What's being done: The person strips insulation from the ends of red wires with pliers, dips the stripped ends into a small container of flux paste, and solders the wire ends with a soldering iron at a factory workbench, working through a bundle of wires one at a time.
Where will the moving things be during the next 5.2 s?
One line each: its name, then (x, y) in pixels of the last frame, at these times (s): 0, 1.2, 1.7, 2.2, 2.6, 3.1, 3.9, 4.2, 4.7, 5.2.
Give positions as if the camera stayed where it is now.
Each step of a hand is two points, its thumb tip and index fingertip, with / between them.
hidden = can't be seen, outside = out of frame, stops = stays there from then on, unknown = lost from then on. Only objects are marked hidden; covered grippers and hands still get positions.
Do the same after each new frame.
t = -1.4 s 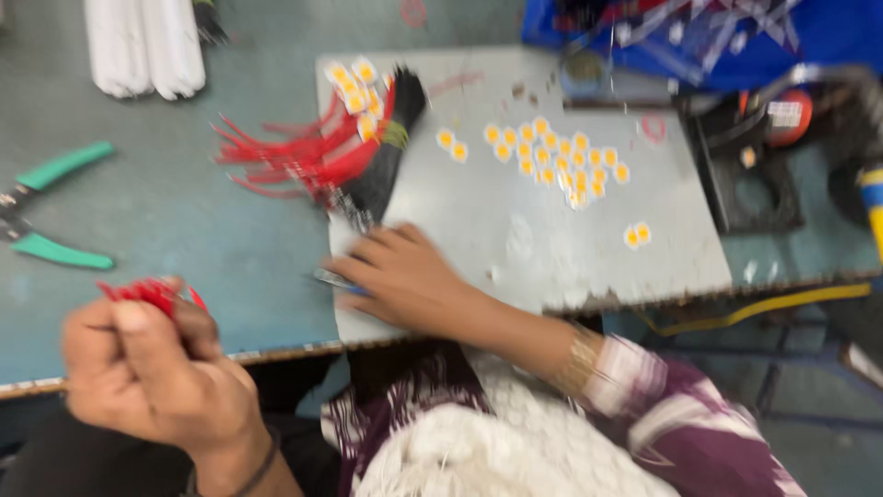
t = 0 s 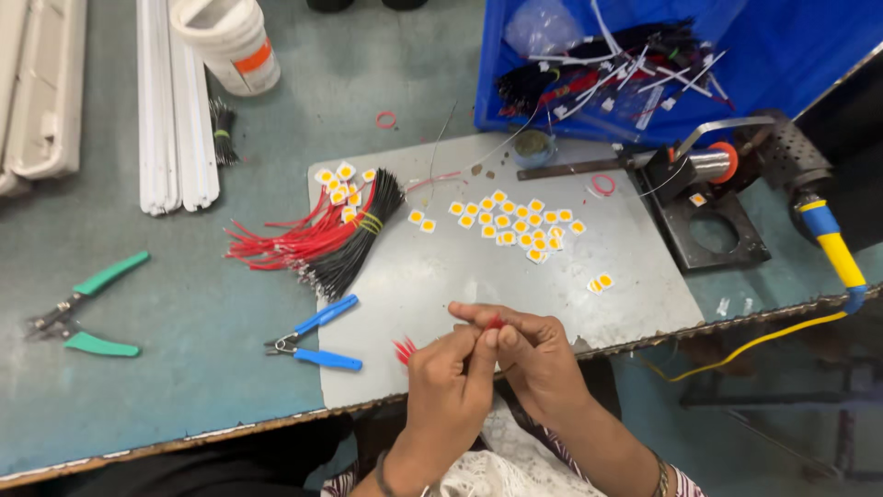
small bunch of red wires: (453, 340) (520, 431) (427, 419) (412, 409) (421, 403) (395, 377) (443, 404) (442, 403) (449, 401) (452, 405)
small blue flux paste container: (533, 146) (533, 146) (533, 146) (533, 146) (512, 153) (561, 189) (515, 376) (511, 380) (510, 377) (520, 375)
left hand: (494, 333)/(489, 352) (563, 432)/(562, 428) (454, 422)/(464, 409) (421, 411)/(439, 418) (431, 401)/(446, 404) (405, 381)/(416, 393) (466, 401)/(459, 432) (468, 401)/(462, 431) (475, 398)/(467, 429) (472, 407)/(471, 438)
right hand: (506, 332)/(475, 321) (566, 402)/(559, 374) (530, 188)/(566, 135) (503, 174)/(547, 92) (500, 175)/(543, 96) (550, 216)/(571, 125) (520, 411)/(560, 311) (518, 412)/(554, 318) (517, 412)/(552, 316) (523, 408)/(568, 317)

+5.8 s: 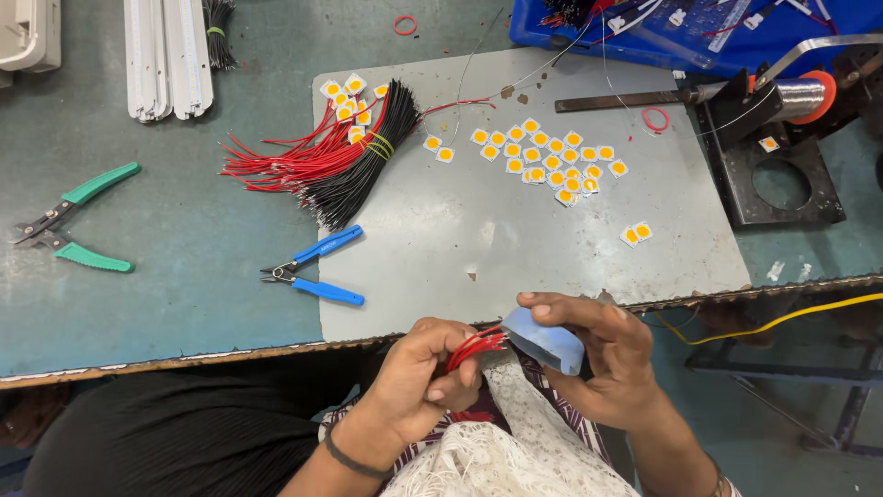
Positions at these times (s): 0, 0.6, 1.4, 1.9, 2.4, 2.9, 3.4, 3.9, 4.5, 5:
small bunch of red wires: (455, 356) (463, 366) (460, 370) (459, 373) (443, 368) stops
small blue flux paste container: (544, 341) (551, 329) (563, 322) (548, 345) (546, 329) (528, 348) (523, 355) (535, 345) (533, 348) (538, 338)
left hand: (463, 341)/(461, 375) (484, 367)/(461, 386) (488, 376)/(463, 399) (468, 361)/(472, 393) (463, 356)/(454, 378) (465, 354)/(456, 369) stops
right hand: (537, 358)/(603, 304) (547, 373)/(603, 249) (556, 366)/(621, 244) (546, 386)/(603, 264) (539, 372)/(599, 258) (526, 386)/(581, 286) (520, 389)/(575, 297) (533, 382)/(591, 283) (532, 386)/(588, 284) (536, 381)/(591, 264)

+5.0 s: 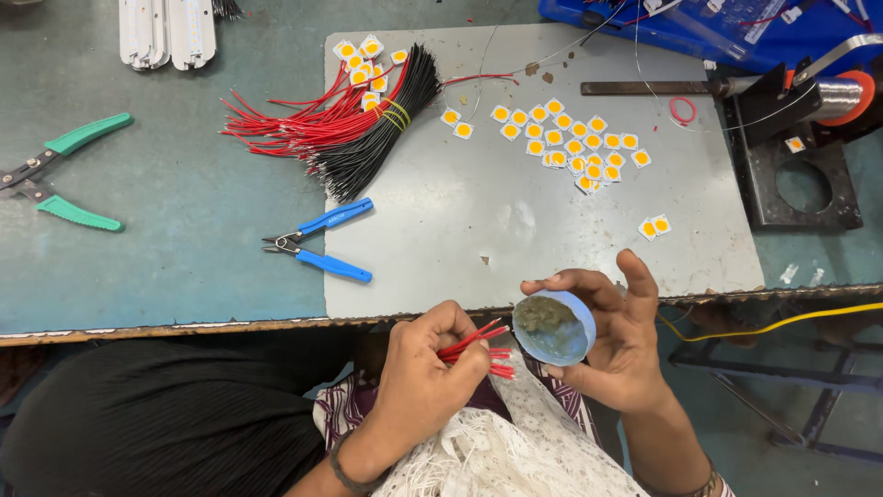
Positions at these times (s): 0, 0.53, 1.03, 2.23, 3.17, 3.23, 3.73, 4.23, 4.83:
small blue flux paste container: (553, 327) (553, 333) (561, 322) (543, 336) (539, 348) (539, 348) (547, 340) (543, 347) (545, 340)
left hand: (478, 345)/(465, 355) (480, 343)/(462, 356) (486, 363)/(484, 346) (470, 351)/(447, 374) (470, 349)/(455, 375) (471, 348)/(456, 373) (473, 341)/(455, 368) (480, 345)/(466, 362) (470, 359)/(469, 360)
right hand: (547, 370)/(618, 254) (554, 376)/(615, 249) (564, 367)/(610, 241) (535, 380)/(608, 270) (534, 388)/(604, 281) (536, 388)/(605, 280) (542, 382)/(614, 275) (539, 387)/(610, 282) (540, 381)/(609, 271)

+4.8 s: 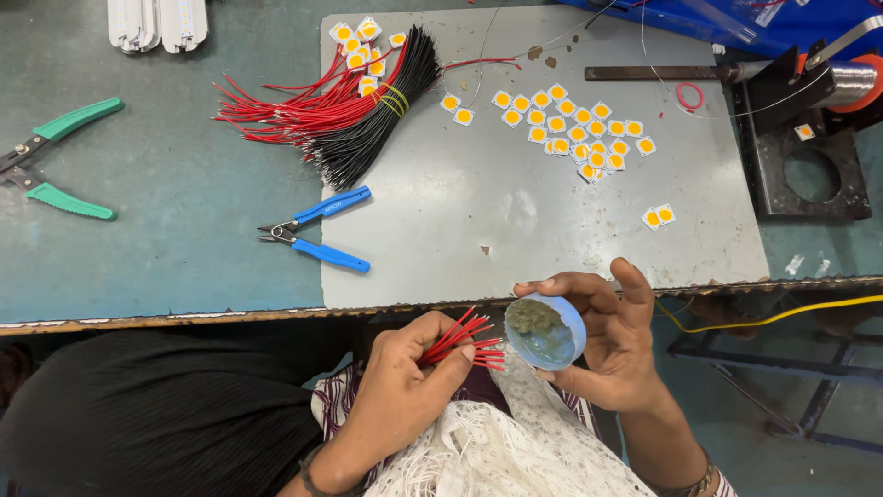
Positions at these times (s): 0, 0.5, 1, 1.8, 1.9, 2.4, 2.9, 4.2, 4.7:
small blue flux paste container: (545, 331) (545, 332) (542, 331) (539, 346) (541, 346) (545, 333) (539, 337) (547, 331) (539, 350)
right hand: (540, 372)/(612, 262) (544, 375)/(610, 256) (541, 375)/(606, 258) (537, 379)/(606, 277) (539, 378)/(609, 277) (543, 376)/(611, 261) (540, 380)/(603, 263) (545, 377)/(609, 258) (540, 387)/(601, 276)

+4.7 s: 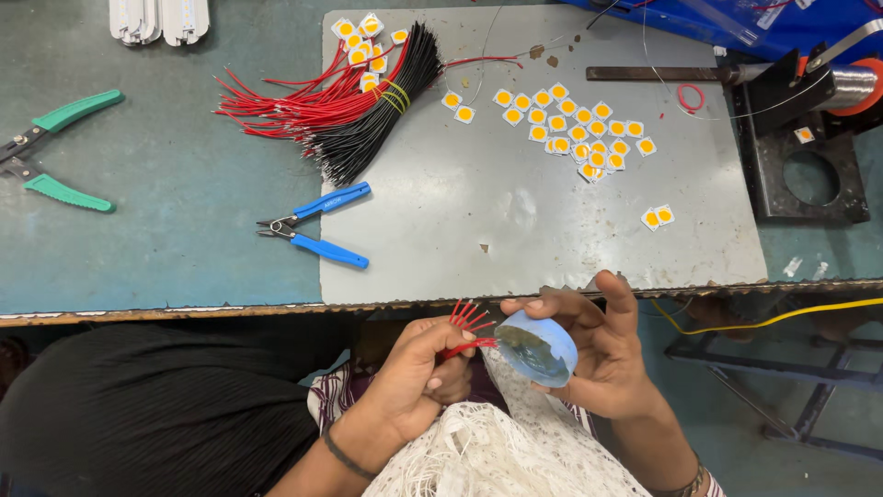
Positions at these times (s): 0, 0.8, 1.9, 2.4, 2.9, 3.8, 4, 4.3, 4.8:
small bunch of red wires: (450, 342) (441, 348) (427, 347) (432, 343) (433, 348) (434, 349) (434, 346) (442, 343) (443, 339)
small blue flux paste container: (537, 348) (540, 322) (524, 325) (526, 328) (519, 334) (520, 330) (523, 330) (522, 335) (521, 338)
left hand: (464, 335)/(459, 351) (473, 363)/(471, 343) (442, 344)/(441, 355) (447, 344)/(449, 349) (448, 346)/(441, 357) (451, 346)/(444, 357) (448, 343)/(438, 357) (456, 342)/(442, 357) (457, 341)/(461, 343)
right hand: (537, 386)/(600, 275) (551, 360)/(574, 239) (520, 372)/(572, 257) (520, 376)/(574, 261) (517, 378)/(568, 270) (516, 373)/(571, 268) (519, 372)/(575, 267) (519, 378)/(576, 272) (517, 381)/(572, 273)

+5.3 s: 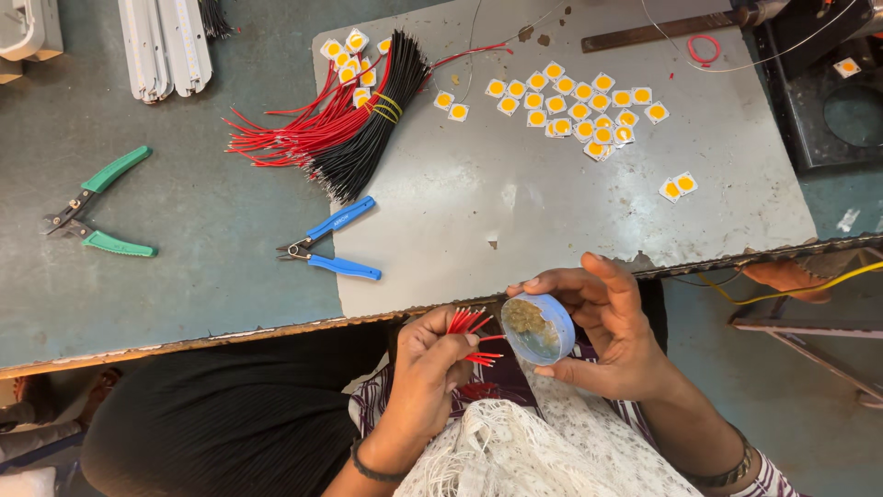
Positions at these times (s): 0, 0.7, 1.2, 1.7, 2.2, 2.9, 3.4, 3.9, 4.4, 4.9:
small bunch of red wires: (457, 338) (448, 339) (455, 349) (464, 351) (462, 349) (447, 327) (445, 324) (464, 347) (456, 339) (453, 332)
left hand: (469, 337)/(468, 342) (470, 332)/(451, 312) (477, 340)/(458, 322) (499, 340)/(474, 326) (497, 339)/(470, 323) (466, 317)/(452, 305) (464, 314)/(448, 304) (494, 337)/(473, 326) (474, 328)/(458, 316) (468, 324)/(452, 313)
right hand: (541, 371)/(582, 258) (542, 373)/(584, 258) (536, 377)/(575, 263) (532, 382)/(565, 258) (531, 380)/(563, 256) (538, 371)/(577, 247) (541, 370)/(582, 245) (537, 380)/(571, 249) (540, 370)/(579, 244) (542, 370)/(583, 244)

